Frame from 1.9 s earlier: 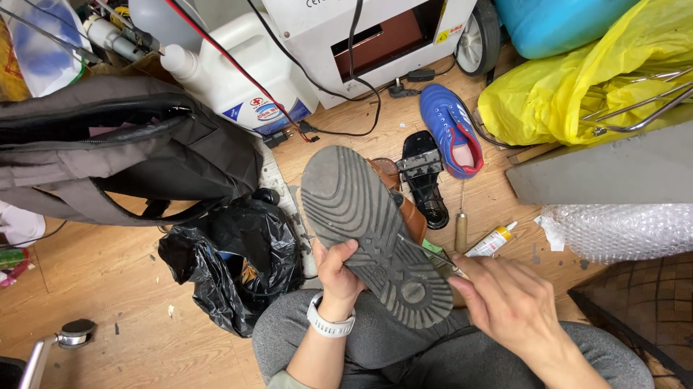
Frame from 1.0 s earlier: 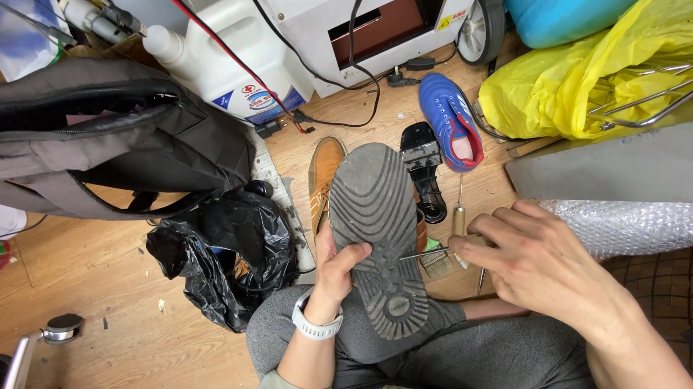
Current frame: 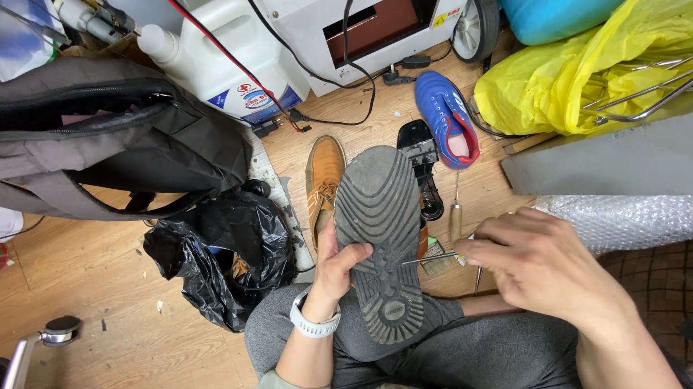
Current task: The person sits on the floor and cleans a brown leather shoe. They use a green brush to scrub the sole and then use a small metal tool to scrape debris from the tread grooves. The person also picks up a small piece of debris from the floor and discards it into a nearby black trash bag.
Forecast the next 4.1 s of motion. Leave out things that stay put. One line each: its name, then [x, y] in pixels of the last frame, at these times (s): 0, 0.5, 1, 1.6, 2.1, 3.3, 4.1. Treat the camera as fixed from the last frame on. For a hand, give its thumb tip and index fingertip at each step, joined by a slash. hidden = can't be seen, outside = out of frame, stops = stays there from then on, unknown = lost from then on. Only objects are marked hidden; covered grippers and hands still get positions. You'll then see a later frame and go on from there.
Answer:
metal scraping tool with pale wooden handle: [476, 250] [476, 234] [478, 250] [502, 238] [524, 218] [528, 212] [481, 220]
right hand: [500, 258]/[465, 248] [517, 242]/[473, 231] [491, 260]/[465, 250] [527, 247]/[488, 242] [544, 231]/[506, 218] [552, 212]/[521, 205] [481, 234]/[450, 220]

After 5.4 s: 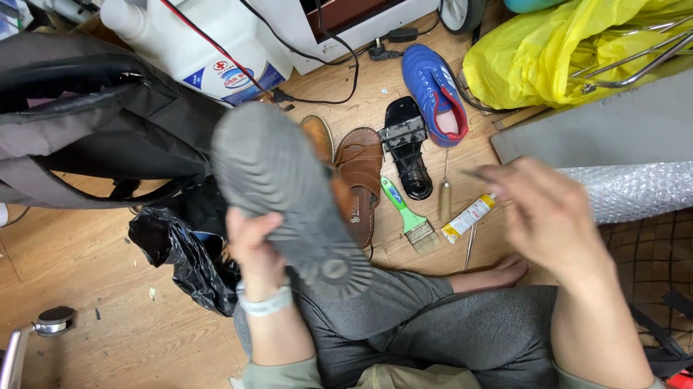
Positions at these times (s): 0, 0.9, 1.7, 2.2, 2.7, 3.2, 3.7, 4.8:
brown leather sandal with grey treaded sole: [292, 202] [362, 215] [376, 231] [409, 232] [469, 192] [469, 192] [453, 195] [426, 198]
metal scraping tool with pale wooden handle: [520, 194] [455, 235] [538, 191] [466, 237] [478, 234] [493, 231] [509, 227] [491, 224]
black plastic bag: [195, 243] [195, 243] [195, 243] [195, 243] [212, 245] [231, 245] [219, 254] [219, 254]
left hand: [273, 224]/[259, 181] [362, 232]/[353, 200] [366, 246]/[362, 196] [252, 242]/[264, 248] [249, 281]/[223, 264] [224, 277]/[218, 274] [189, 281]/[195, 274] [406, 198]/[410, 171]
right hand: [513, 190]/[480, 171] [424, 237]/[410, 238] [503, 191]/[493, 175] [437, 255]/[435, 234] [494, 213]/[500, 201] [493, 213]/[508, 208] [474, 212]/[489, 208] [449, 207]/[458, 202]

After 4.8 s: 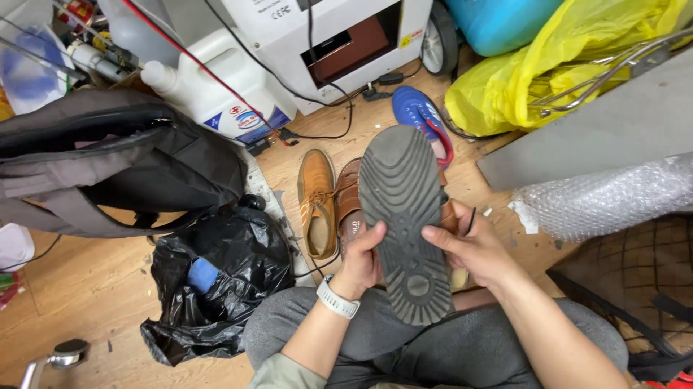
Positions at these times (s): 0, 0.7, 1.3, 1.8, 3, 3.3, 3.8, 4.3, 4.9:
brown leather sandal with grey treaded sole: [405, 224] [443, 202] [450, 201] [395, 236] [398, 242] [399, 246] stops
metal scraping tool with pale wooden handle: [465, 246] [498, 231] [506, 233] [456, 249] [481, 238] [541, 223] [480, 243] [511, 236] [526, 222]
black plastic bag: [220, 283] [239, 252] [253, 245] stops
left hand: [385, 224]/[390, 200] [237, 280]/[225, 275] [219, 233]/[220, 235] [371, 240]/[381, 211] [375, 259]/[385, 237] [371, 261]/[383, 242] [373, 259]/[385, 243] [370, 261]/[378, 244] [375, 261]/[388, 242]
right hand: [425, 232]/[434, 227] [465, 216]/[470, 209] [470, 216]/[479, 207] [411, 242]/[415, 224] [439, 252]/[429, 244] [483, 225]/[477, 223] [443, 258]/[430, 250] [467, 237]/[455, 235] [487, 228]/[474, 215]

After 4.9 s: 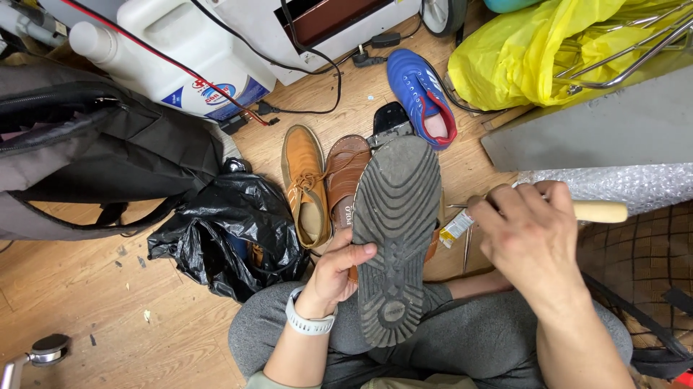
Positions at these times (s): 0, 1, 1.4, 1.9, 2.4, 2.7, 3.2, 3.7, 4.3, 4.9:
brown leather sandal with grey treaded sole: [395, 240] [397, 241] [399, 244] [399, 246] [400, 247] [400, 247] [400, 256] [401, 256] [395, 255] [396, 263]
metal scraping tool with pale wooden handle: [541, 210] [494, 227] [556, 203] [511, 218] [499, 227] [530, 211] [557, 215] [515, 225] [522, 220] [551, 205]
left hand: [368, 253]/[383, 231] [375, 250]/[381, 231] [370, 255]/[384, 233] [371, 255]/[385, 233] [377, 251]/[386, 230] [378, 253]/[385, 233] [369, 262]/[386, 240] [372, 261]/[388, 241] [371, 258]/[381, 237] [381, 265]/[392, 245]
right hand: [494, 216]/[481, 202] [452, 240]/[433, 241] [508, 205]/[488, 194] [476, 225]/[457, 227] [448, 239]/[433, 238] [473, 215]/[463, 222] [500, 210]/[484, 208] [471, 226]/[454, 226] [479, 227]/[462, 229] [500, 212]/[490, 210]

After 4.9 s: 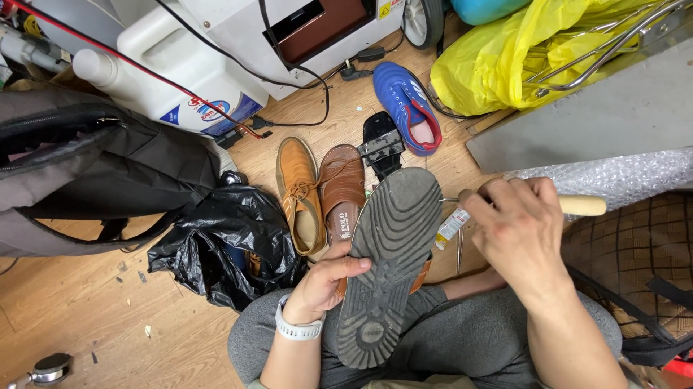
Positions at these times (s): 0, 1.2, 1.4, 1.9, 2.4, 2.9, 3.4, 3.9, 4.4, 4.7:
metal scraping tool with pale wooden handle: [526, 203] [538, 210] [528, 215] [521, 206] [488, 214] [511, 203] [507, 206] [479, 235] [474, 246] [494, 247]
left hand: [373, 268]/[383, 248] [355, 277]/[376, 256] [358, 278]/[379, 259] [354, 275]/[377, 251] [341, 262]/[363, 238] [342, 265]/[368, 234] [360, 264]/[381, 249] [375, 263]/[380, 243] [380, 261]/[382, 241] [379, 252]/[380, 236]
right hand: [481, 212]/[472, 210] [502, 210]/[482, 196] [483, 213]/[469, 203] [490, 199]/[465, 198] [455, 215]/[450, 191] [490, 176]/[481, 199] [493, 200]/[486, 189] [444, 234]/[406, 218] [428, 240]/[408, 237] [452, 244]/[437, 253]

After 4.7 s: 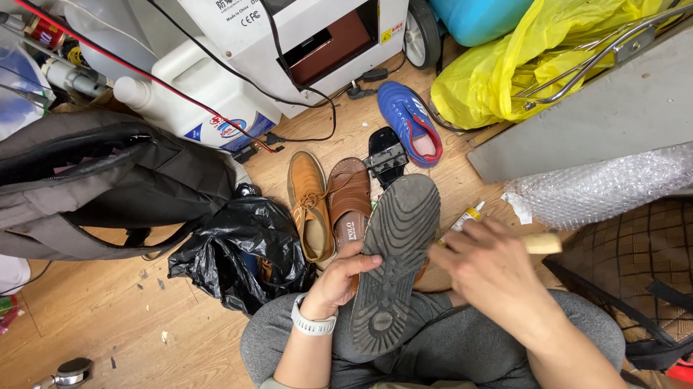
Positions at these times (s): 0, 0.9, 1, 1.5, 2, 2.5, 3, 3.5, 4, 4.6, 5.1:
brown leather sandal with grey treaded sole: [394, 263] [395, 251] [392, 248] [387, 246] [383, 245] [376, 242] [373, 236] [367, 233] [371, 235] stops
metal scraping tool with pale wooden handle: [493, 246] [514, 230] [517, 228] [506, 225] [500, 219] [487, 216] [417, 239] [460, 226] [452, 230] [455, 230] [486, 214]
left hand: [386, 255]/[386, 240] [380, 249]/[380, 236] [377, 246]/[378, 233] [369, 249]/[369, 237] [365, 246]/[366, 233] [353, 241]/[355, 231] [349, 240]/[363, 220] [344, 247]/[356, 224] [349, 249]/[360, 223] [352, 251]/[361, 232] [353, 250]/[363, 231]
right hand: [453, 245]/[439, 253] [478, 224]/[471, 221] [476, 215]/[474, 221] [472, 212]/[473, 205] [463, 192]/[451, 188] [473, 205]/[452, 190] [417, 249]/[400, 230] [449, 232]/[432, 224] [439, 241]/[424, 230] [436, 249]/[428, 233] [480, 221]/[455, 211]

